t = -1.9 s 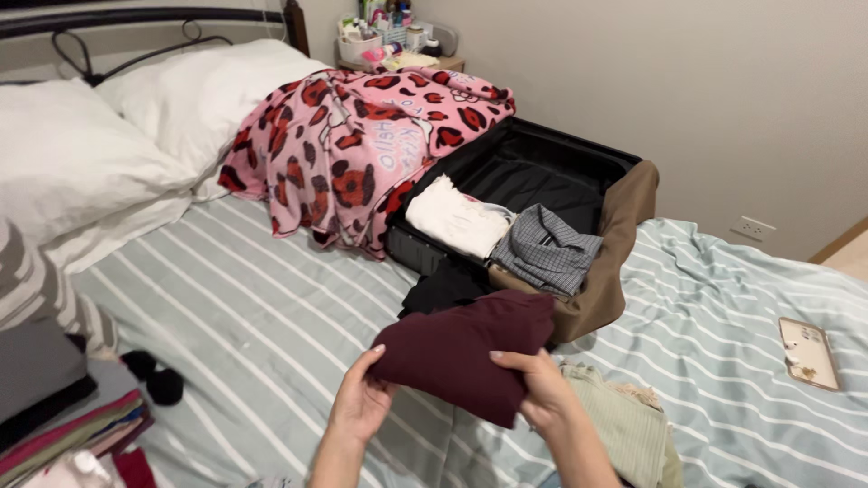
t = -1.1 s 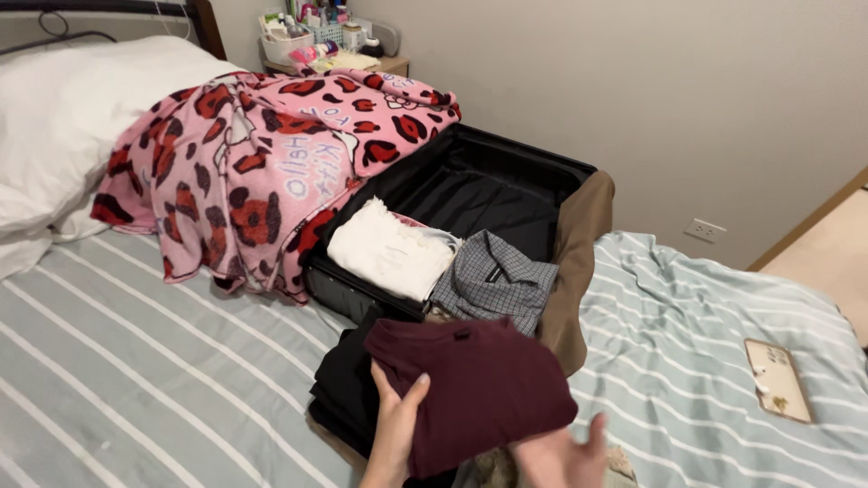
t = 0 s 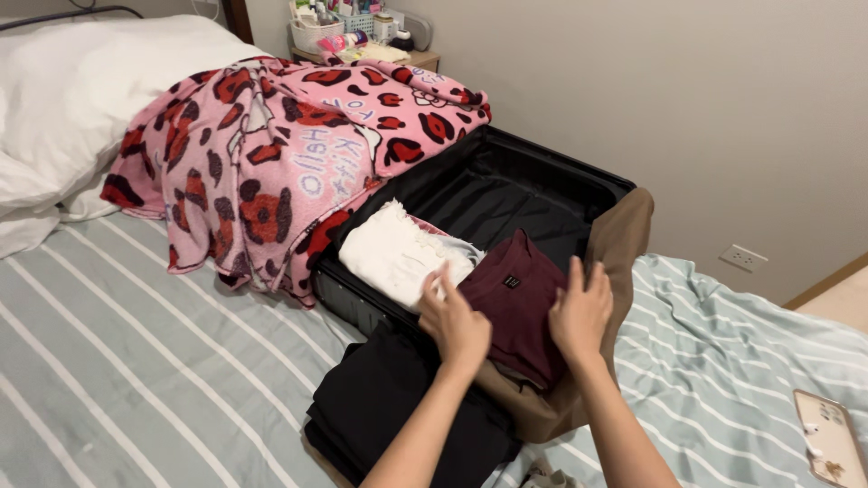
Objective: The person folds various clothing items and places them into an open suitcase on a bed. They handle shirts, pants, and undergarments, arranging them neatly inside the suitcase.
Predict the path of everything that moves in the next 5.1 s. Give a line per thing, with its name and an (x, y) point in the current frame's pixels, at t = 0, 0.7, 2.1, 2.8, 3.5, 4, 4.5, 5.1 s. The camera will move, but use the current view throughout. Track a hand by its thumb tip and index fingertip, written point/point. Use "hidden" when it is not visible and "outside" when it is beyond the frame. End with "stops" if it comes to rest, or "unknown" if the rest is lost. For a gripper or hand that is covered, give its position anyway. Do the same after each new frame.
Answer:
left hand: (473, 315)/(450, 268) (530, 320)/(519, 285) (535, 326)/(517, 289) (542, 368)/(509, 294) (199, 440)/(236, 390) outside outside outside
right hand: (562, 290)/(578, 259) (532, 314)/(539, 290) (595, 309)/(608, 280) (512, 293)/(524, 263) (522, 382)/(524, 355) outside/(366, 453) outside/(459, 462) outside/(123, 485)

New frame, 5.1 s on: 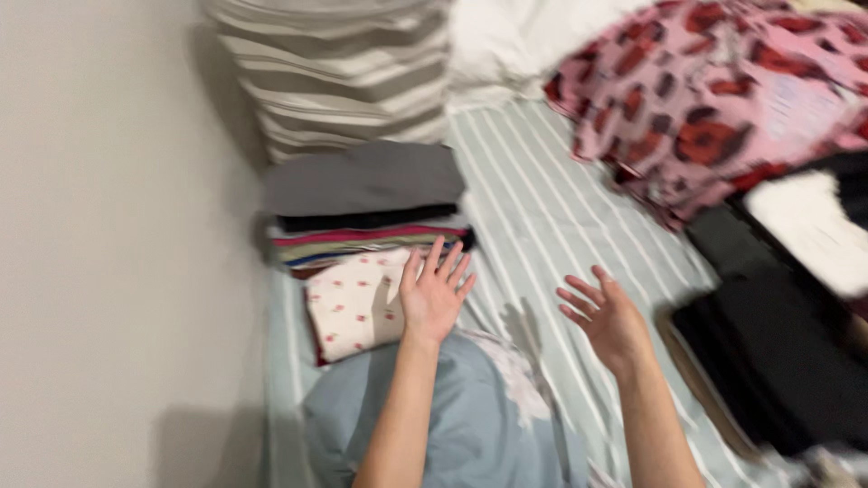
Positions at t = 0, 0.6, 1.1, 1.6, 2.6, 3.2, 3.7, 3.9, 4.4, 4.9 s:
folded cherry-print top with red garment: (359, 302) (352, 293) (368, 305) (458, 270) (757, 435) (855, 363) outside outside outside outside
left hand: (412, 253)/(442, 235) (298, 282)/(279, 277) (324, 294)/(336, 299) (405, 259)/(427, 259) (726, 373)/(739, 393) (822, 326)/(803, 307) outside outside/(867, 187) (828, 212)/(824, 200) (866, 239)/outside
right hand: (609, 278)/(597, 268) (406, 258)/(424, 248) (392, 289)/(402, 304) (500, 267)/(490, 271) outside/(814, 469) outside outside outside outside outside

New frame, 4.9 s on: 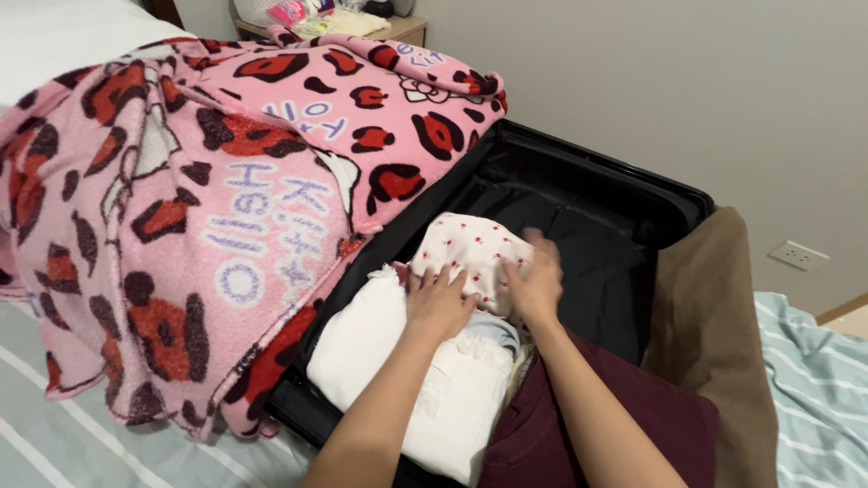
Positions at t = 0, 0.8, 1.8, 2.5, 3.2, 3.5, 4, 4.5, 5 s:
folded cherry-print top with red garment: (472, 255) (484, 283) stops
left hand: (474, 296)/(463, 265) (451, 397)/(420, 345) outside outside outside outside outside outside outside
right hand: (500, 278)/(529, 244) (509, 442)/(526, 378) outside outside outside outside unknown

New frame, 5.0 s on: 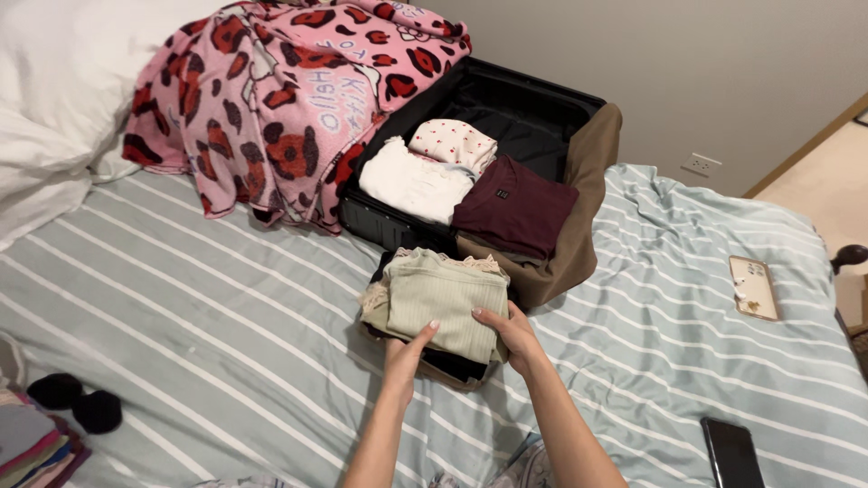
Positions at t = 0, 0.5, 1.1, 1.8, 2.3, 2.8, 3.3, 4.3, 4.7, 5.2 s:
pale green ribbed top: (445, 305) (445, 303) (293, 309) (304, 305) (300, 305) (306, 291) (359, 269) (294, 223) (303, 241) (303, 241)
olive lace-trimmed clothes bundle: (380, 304) (379, 290) (196, 302) (212, 294) (211, 297) (211, 297) (275, 306) (287, 300) (292, 303) (289, 318)
left hand: (433, 325)/(421, 313) (417, 298)/(420, 294) (239, 312)/(239, 300) (263, 324)/(230, 326) (276, 308)/(282, 305) (285, 301)/(291, 287) (260, 315)/(239, 315) (272, 312)/(268, 318) (269, 306)/(277, 307) (250, 309)/(267, 309)
right hand: (474, 309)/(483, 300) (470, 309)/(484, 295) (308, 316)/(333, 288) (325, 311)/(342, 305) (346, 335)/(354, 339) (324, 292)/(318, 305) (352, 266)/(358, 260) (299, 218)/(298, 213) (340, 303)/(372, 277) (313, 330)/(317, 324)

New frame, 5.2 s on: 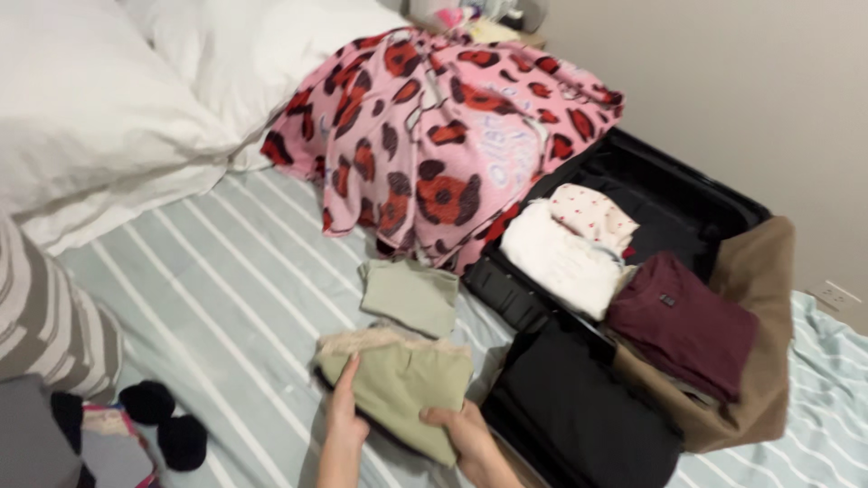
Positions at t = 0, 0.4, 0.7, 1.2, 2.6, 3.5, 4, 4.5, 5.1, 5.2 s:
pale green ribbed top: (410, 296) (410, 296) (410, 296) (410, 296) (410, 296) (527, 337) (583, 374) (587, 384) (603, 428) (614, 430)
olive lace-trimmed clothes bundle: (400, 385) (473, 355) (611, 263) (611, 199) (601, 218) stops
left hand: (353, 356)/(364, 356) (409, 325)/(421, 317) (554, 228)/(557, 222) (568, 172)/(578, 175) (416, 307)/(410, 307) (526, 366)/(524, 350) (527, 358)/(527, 351) (544, 361)/(552, 352) (573, 381)/(524, 351) (573, 375)/(567, 370)
right hand: (426, 411)/(424, 399) (516, 390)/(503, 367) (648, 294)/(629, 287) (646, 214)/(635, 212) (607, 268)/(581, 254) (582, 369)/(562, 350) (639, 412)/(627, 388) (646, 424)/(628, 402) (638, 446)/(638, 401) (642, 447)/(642, 394)

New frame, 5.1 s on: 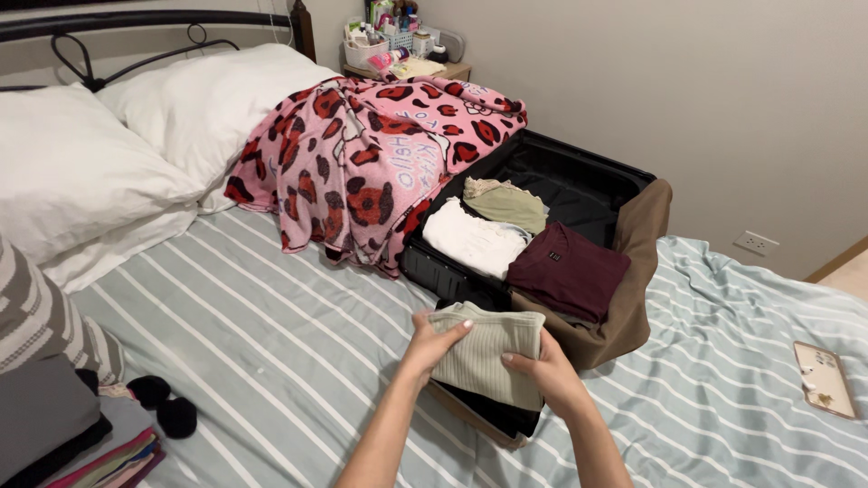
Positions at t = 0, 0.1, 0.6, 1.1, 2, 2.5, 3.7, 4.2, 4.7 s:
pale green ribbed top: (488, 352) (490, 349) (515, 320) (554, 211) (501, 204) (499, 202) (499, 233) stops
left hand: (465, 324)/(435, 312) (460, 317)/(465, 319) (458, 295)/(477, 295) (493, 238)/(486, 220) (506, 257)/(487, 239) (506, 259)/(486, 240) (421, 315)/(413, 301) (316, 357)/(312, 332) (332, 368)/(332, 345)
right hand: (505, 356)/(508, 326) (504, 354)/(505, 319) (552, 315)/(539, 310) (568, 215)/(562, 210) (528, 221)/(533, 193) (518, 201)/(523, 200) (570, 308)/(578, 287) (512, 335)/(521, 313) (563, 359)/(565, 340)

